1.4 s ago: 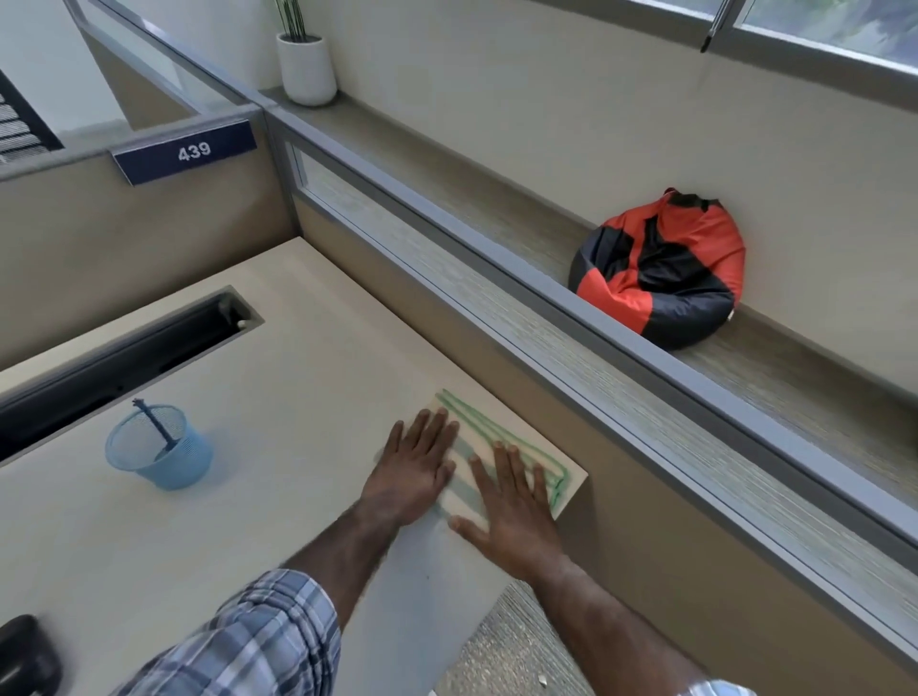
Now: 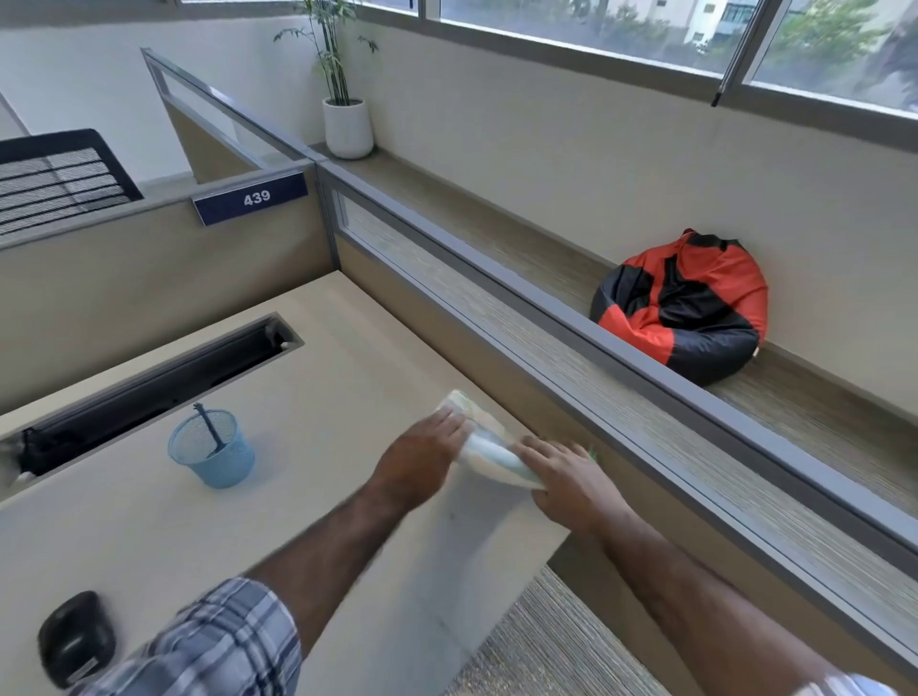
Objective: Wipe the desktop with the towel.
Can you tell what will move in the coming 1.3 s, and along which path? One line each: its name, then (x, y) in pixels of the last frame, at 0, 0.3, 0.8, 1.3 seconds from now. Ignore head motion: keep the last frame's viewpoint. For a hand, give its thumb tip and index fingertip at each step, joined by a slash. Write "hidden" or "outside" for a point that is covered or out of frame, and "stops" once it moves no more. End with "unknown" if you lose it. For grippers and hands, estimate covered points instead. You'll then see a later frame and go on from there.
green and white striped towel: (495, 446) (462, 469) (523, 625) (539, 464)
left hand: (440, 452)/(463, 436) (392, 515)/(424, 485) outside (467, 445)/(480, 432)
right hand: (541, 493)/(513, 452) (500, 499)/(456, 473) (589, 632)/(536, 639) (590, 488)/(563, 448)

